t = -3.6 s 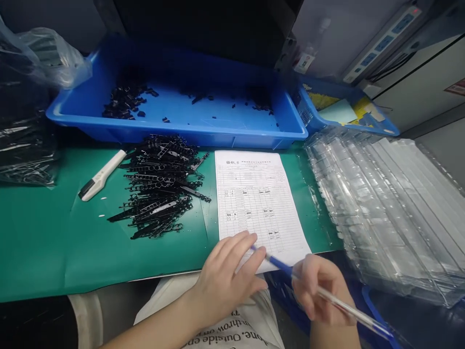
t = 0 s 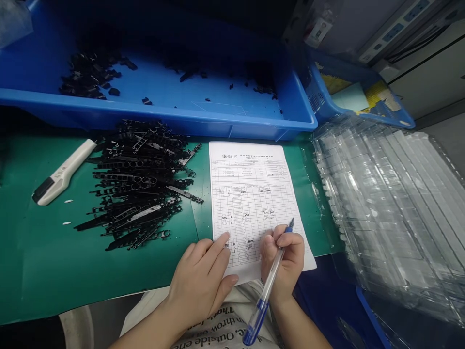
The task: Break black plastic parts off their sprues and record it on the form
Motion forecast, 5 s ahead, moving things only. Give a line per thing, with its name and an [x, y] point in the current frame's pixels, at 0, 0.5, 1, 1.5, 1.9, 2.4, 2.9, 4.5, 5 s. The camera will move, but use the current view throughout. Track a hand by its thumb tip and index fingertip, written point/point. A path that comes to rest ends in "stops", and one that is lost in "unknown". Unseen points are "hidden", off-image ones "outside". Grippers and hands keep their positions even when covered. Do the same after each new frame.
white printed paper form: [254, 203] [254, 203] [254, 203] [254, 207] [258, 204] [261, 212] [257, 217] stops
blue and clear ballpoint pen: [270, 279] [296, 283] [279, 295] [285, 305] [309, 308] [301, 306] [363, 273] hidden hidden
left hand: [231, 271]/[229, 255] [235, 264]/[227, 256] [231, 256]/[227, 254] [205, 267]/[212, 265] [224, 269]/[233, 252] [226, 269]/[219, 229] [237, 259]/[223, 226] unknown
right hand: [269, 236]/[279, 246] [283, 237]/[281, 248] [247, 298]/[257, 266] [258, 277]/[265, 276] [282, 266]/[288, 275] [279, 275]/[281, 279] [337, 232]/[285, 222] unknown

